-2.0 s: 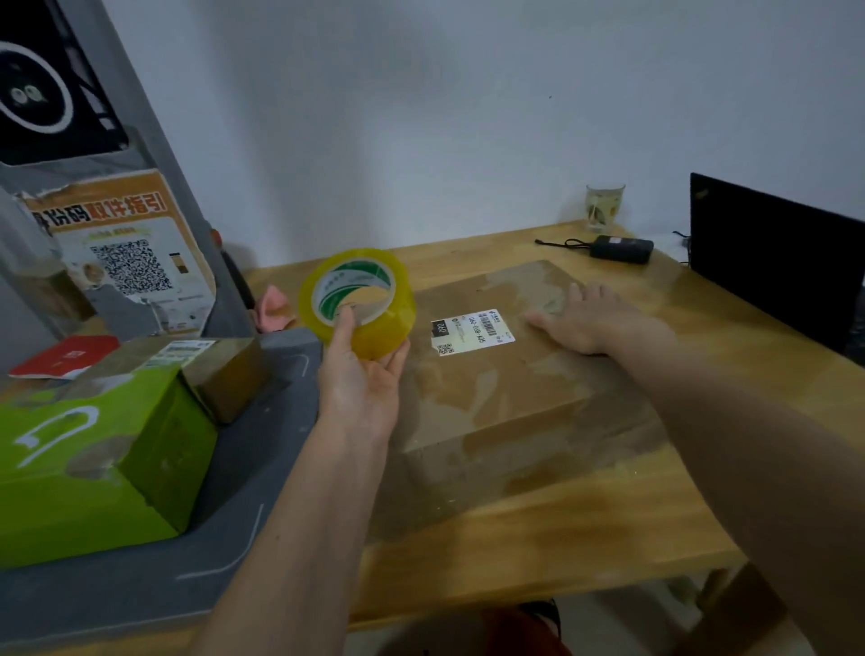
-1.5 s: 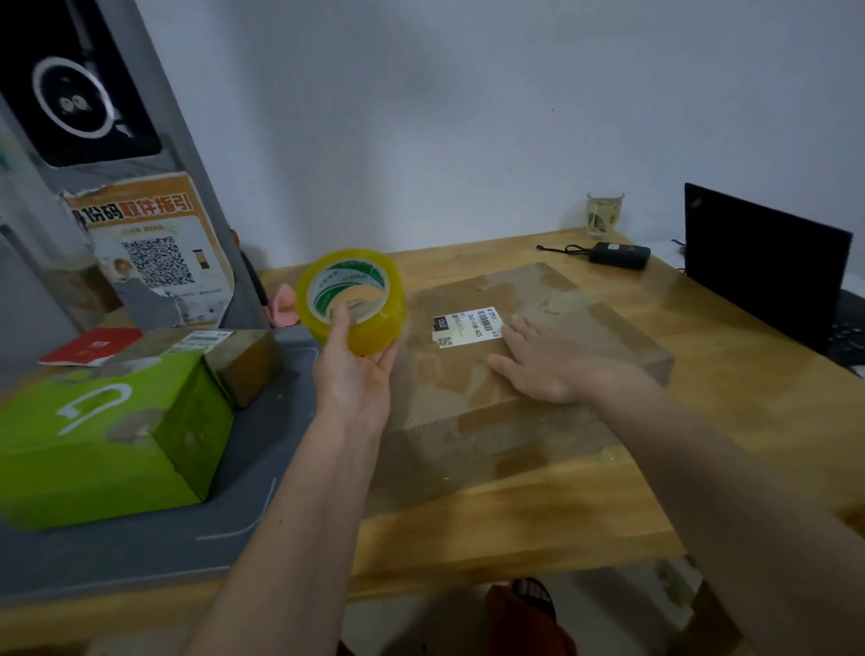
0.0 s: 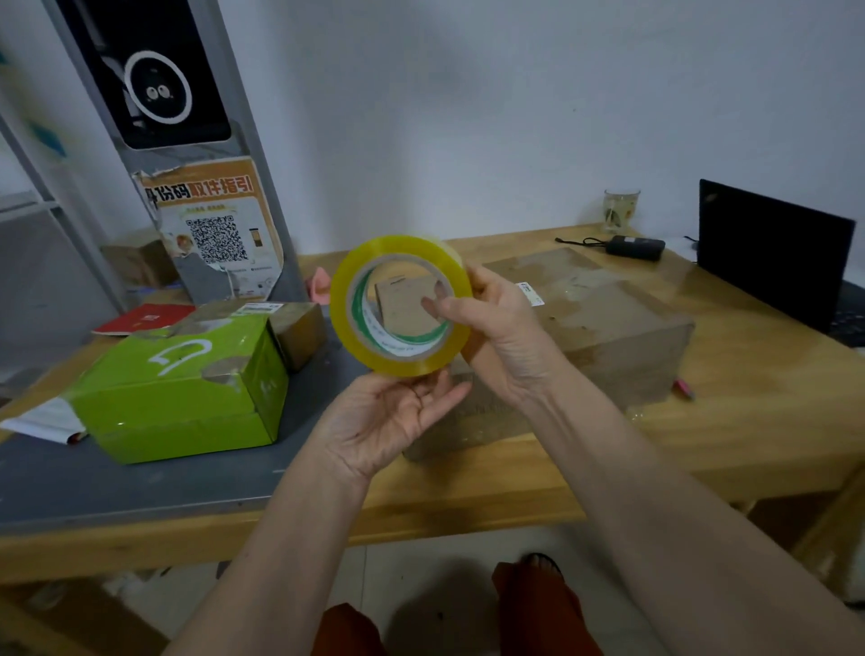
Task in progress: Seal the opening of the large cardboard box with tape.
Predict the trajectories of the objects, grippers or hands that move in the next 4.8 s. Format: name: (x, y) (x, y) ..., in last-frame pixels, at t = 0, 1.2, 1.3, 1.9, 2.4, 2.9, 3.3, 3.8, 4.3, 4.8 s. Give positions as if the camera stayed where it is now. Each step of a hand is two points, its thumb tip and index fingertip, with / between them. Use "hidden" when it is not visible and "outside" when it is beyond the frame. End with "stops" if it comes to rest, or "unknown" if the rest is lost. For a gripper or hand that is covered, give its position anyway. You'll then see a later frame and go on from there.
yellow packing tape roll: (401, 306) (483, 321) (489, 314) (488, 343) (334, 407) (285, 391) (313, 386) (298, 385) (314, 447) (337, 470)
large brown cardboard box: (547, 341) (547, 341) (547, 341) (547, 341) (547, 341) (547, 341) (525, 332) (500, 302) (435, 273) (436, 313)
left hand: (433, 381)/(450, 345) (412, 358)/(428, 357) (404, 350)/(418, 352) (399, 331)/(382, 345) (350, 265)/(324, 280) (376, 353)/(333, 311) (374, 337)/(380, 340) (364, 341)/(354, 345) (268, 310)/(264, 357) (314, 308)/(276, 361)
right hand: (427, 310)/(425, 271) (492, 341)/(502, 304) (502, 337)/(506, 300) (493, 343)/(507, 321) (461, 371)/(466, 353) (680, 313)/(692, 335) (655, 266)/(661, 295) (626, 205)/(648, 232) (405, 355)/(382, 271) (399, 424)/(357, 385)

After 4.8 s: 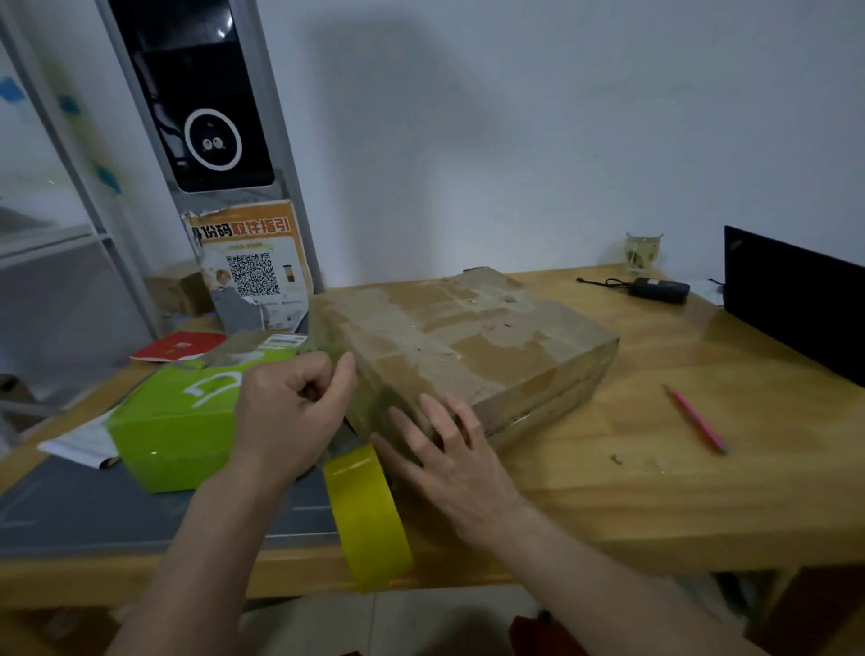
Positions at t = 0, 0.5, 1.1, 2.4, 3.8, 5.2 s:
yellow packing tape roll: (366, 517) (369, 527) (463, 509) (653, 303) (630, 332) (676, 421)
large brown cardboard box: (462, 356) (495, 378) (510, 364) stops
left hand: (351, 353)/(312, 404) (379, 347)/(336, 397) (520, 346)/(455, 374) (551, 251)/(519, 266) (532, 316)/(526, 306) (618, 378)/(619, 345)
right hand: (423, 467)/(383, 425) (387, 478)/(358, 435) (524, 376)/(496, 402) (626, 282)/(627, 240) (606, 305)/(607, 272) (622, 390)/(631, 373)

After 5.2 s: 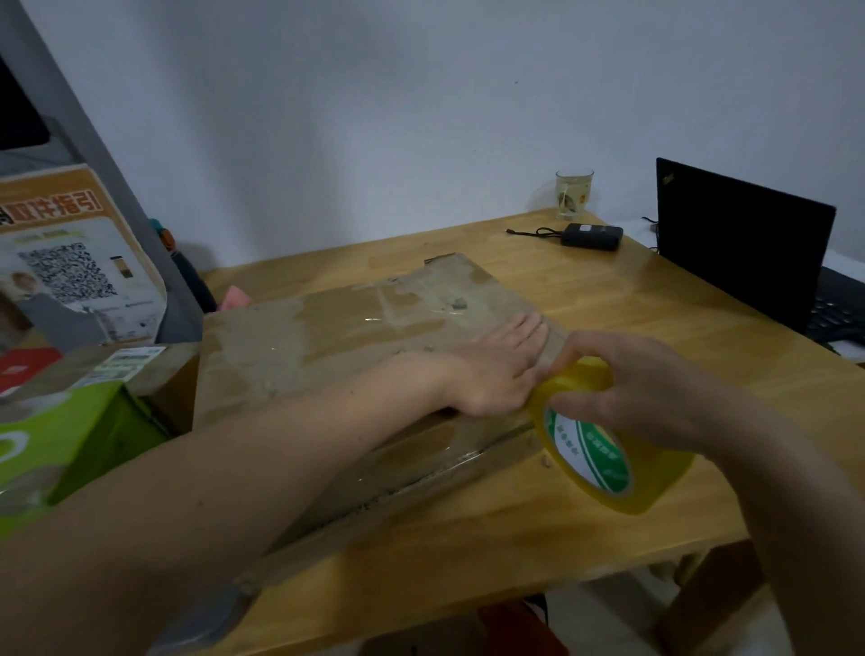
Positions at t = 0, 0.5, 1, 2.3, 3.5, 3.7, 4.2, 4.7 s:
yellow packing tape roll: (605, 437) (603, 433) (598, 438) (593, 484) (529, 469) (531, 471) (532, 502) (561, 87)
large brown cardboard box: (376, 392) (376, 392) (376, 392) (390, 411) (338, 343) (338, 334) (364, 384) (287, 318)
left hand: (540, 370)/(542, 323) (513, 296)/(450, 274) (523, 325)/(505, 294) (506, 444)/(517, 363) (210, 392)/(188, 387) (260, 394)/(281, 375) (369, 424)/(410, 430) (493, 340)/(390, 273)
right hand: (540, 398)/(549, 376) (541, 396)/(548, 364) (538, 396)/(547, 368) (603, 440)/(602, 407) (550, 383)/(539, 395) (539, 404)/(549, 408) (479, 596)/(545, 426) (502, 64)/(534, 94)

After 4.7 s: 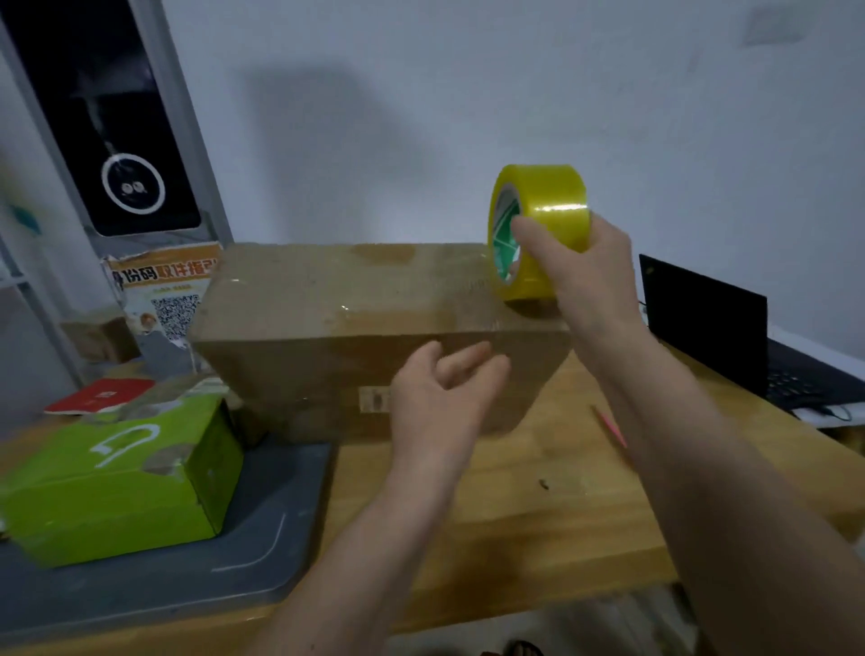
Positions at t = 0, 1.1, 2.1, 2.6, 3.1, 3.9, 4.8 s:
yellow packing tape roll: (538, 231) (528, 228) (529, 320) (523, 419) (518, 418) (525, 453) (517, 356)
large brown cardboard box: (385, 338) (386, 359) (386, 359) (386, 359) (386, 359) (390, 365) (421, 419)
left hand: (504, 353)/(444, 318) (495, 312)/(482, 241) (532, 264)/(506, 268) (530, 290)/(486, 277) (515, 365)/(530, 313) (317, 421)/(233, 440) (462, 424)/(403, 355)
right hand: (511, 221)/(526, 233) (505, 168)/(528, 195) (507, 313)/(515, 313) (498, 385)/(510, 407) (528, 371)/(520, 411) (536, 375)/(531, 387) (503, 346)/(505, 363)

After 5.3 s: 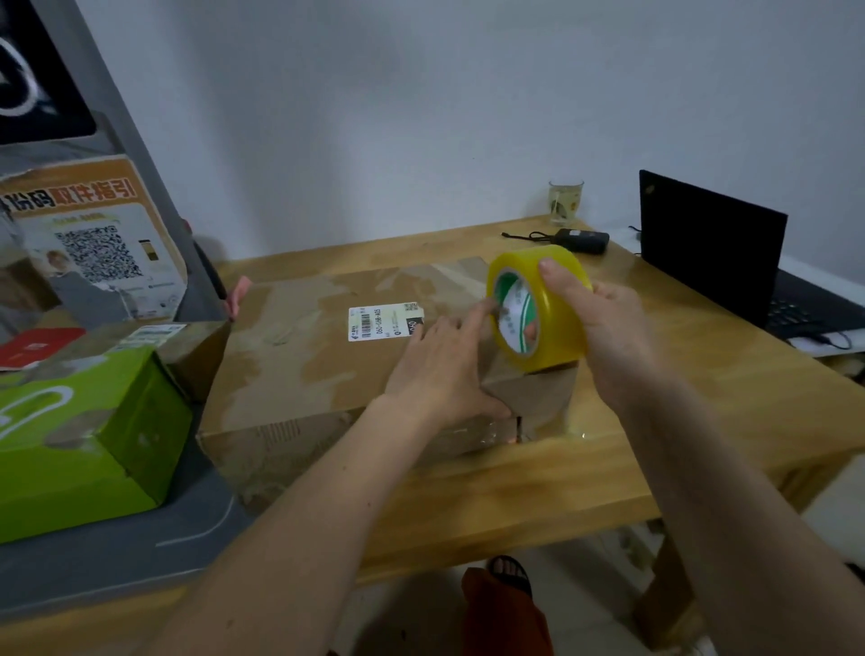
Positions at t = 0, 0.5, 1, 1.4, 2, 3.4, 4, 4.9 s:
yellow packing tape roll: (538, 308) (555, 441) (562, 382) (556, 377) (528, 404) (548, 415) (555, 400) (562, 415)
large brown cardboard box: (392, 368) (353, 360) stops
left hand: (513, 413)/(486, 309) (476, 375)/(411, 259) (465, 373)/(472, 337) (501, 392)/(574, 453) (519, 438)/(531, 435) (473, 406)/(478, 413) (460, 385)/(481, 401) (450, 339)/(435, 347)
right hand: (535, 262)/(524, 297) (559, 370)/(552, 439) (575, 311)/(575, 383) (584, 305)/(589, 384) (541, 341)/(557, 420) (583, 354)/(563, 379) (603, 353)/(588, 382) (594, 340)/(573, 381)

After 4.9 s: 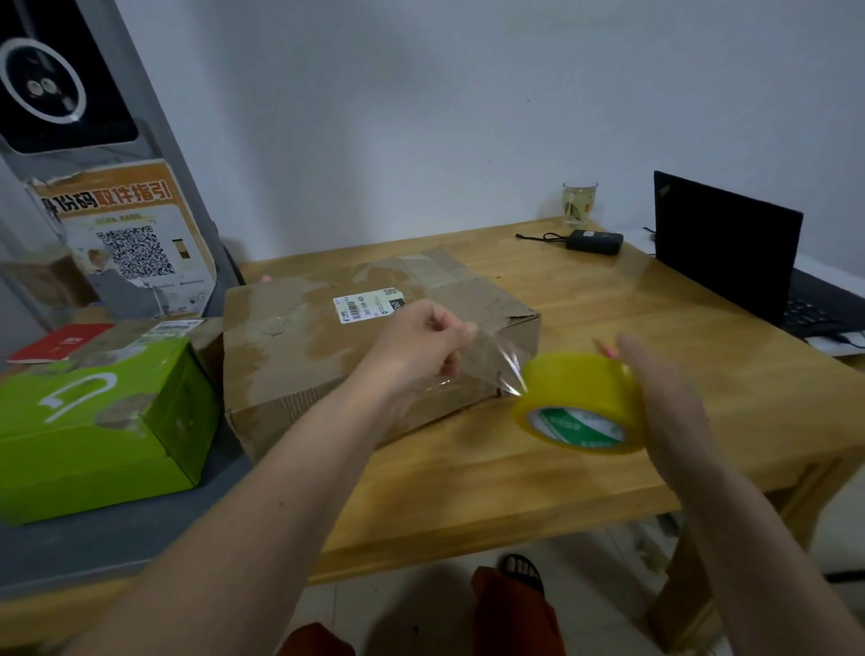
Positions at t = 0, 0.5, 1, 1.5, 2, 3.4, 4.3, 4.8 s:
yellow packing tape roll: (578, 403) (566, 409) (552, 399) (543, 403) (550, 409) (523, 309) (549, 99) (557, 104)
large brown cardboard box: (373, 352) (373, 352) (373, 352) (373, 352) (373, 352) (336, 316) (397, 357) (375, 348)
left hand: (470, 331)/(457, 338) (477, 279)/(466, 275) (483, 297)/(458, 282) (502, 330)/(496, 290) (307, 447)/(231, 470) (360, 358)/(403, 242) (508, 237)/(470, 132) (526, 225)/(487, 169)
right hand: (610, 331)/(589, 372) (558, 373)/(557, 388) (534, 358)/(538, 382) (529, 359)/(526, 385) (549, 336)/(536, 345) (522, 295)/(507, 289) outside/(542, 48) (531, 45)/(548, 53)

